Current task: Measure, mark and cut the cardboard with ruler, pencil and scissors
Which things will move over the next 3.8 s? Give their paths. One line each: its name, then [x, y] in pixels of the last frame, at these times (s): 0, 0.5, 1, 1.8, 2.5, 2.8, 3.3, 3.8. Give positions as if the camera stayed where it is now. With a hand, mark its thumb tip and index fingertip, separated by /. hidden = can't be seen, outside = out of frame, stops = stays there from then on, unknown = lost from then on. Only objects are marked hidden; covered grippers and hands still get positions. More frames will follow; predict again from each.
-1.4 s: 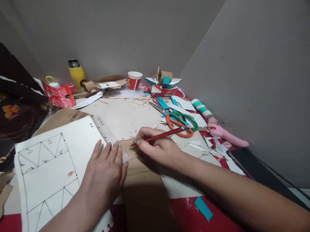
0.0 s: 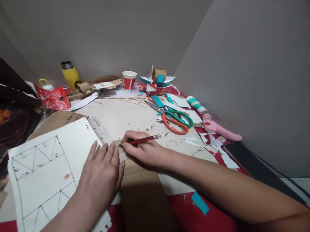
red and black pencil: [140, 140] [145, 147] [154, 134] [142, 142] [149, 137] [155, 132] [172, 97] [154, 134]
clear plastic ruler: [106, 137] [106, 138] [106, 138] [102, 131] [102, 132] [102, 132] hidden hidden
rectangular brown cardboard piece: [143, 192] [143, 192] [143, 192] [136, 191] [140, 194] [134, 188] [114, 137] [73, 119]
left hand: [121, 160]/[119, 147] [122, 160]/[119, 148] [121, 160]/[119, 147] [107, 153]/[110, 146] [127, 166]/[127, 161] [124, 162]/[128, 161] [86, 137]/[91, 139] [86, 139]/[97, 137]
right hand: [124, 145]/[125, 149] [131, 154]/[137, 156] [133, 144]/[134, 148] [131, 135]/[133, 140] [130, 134]/[137, 143] [129, 131]/[132, 139] [140, 98]/[144, 107] [131, 116]/[128, 107]

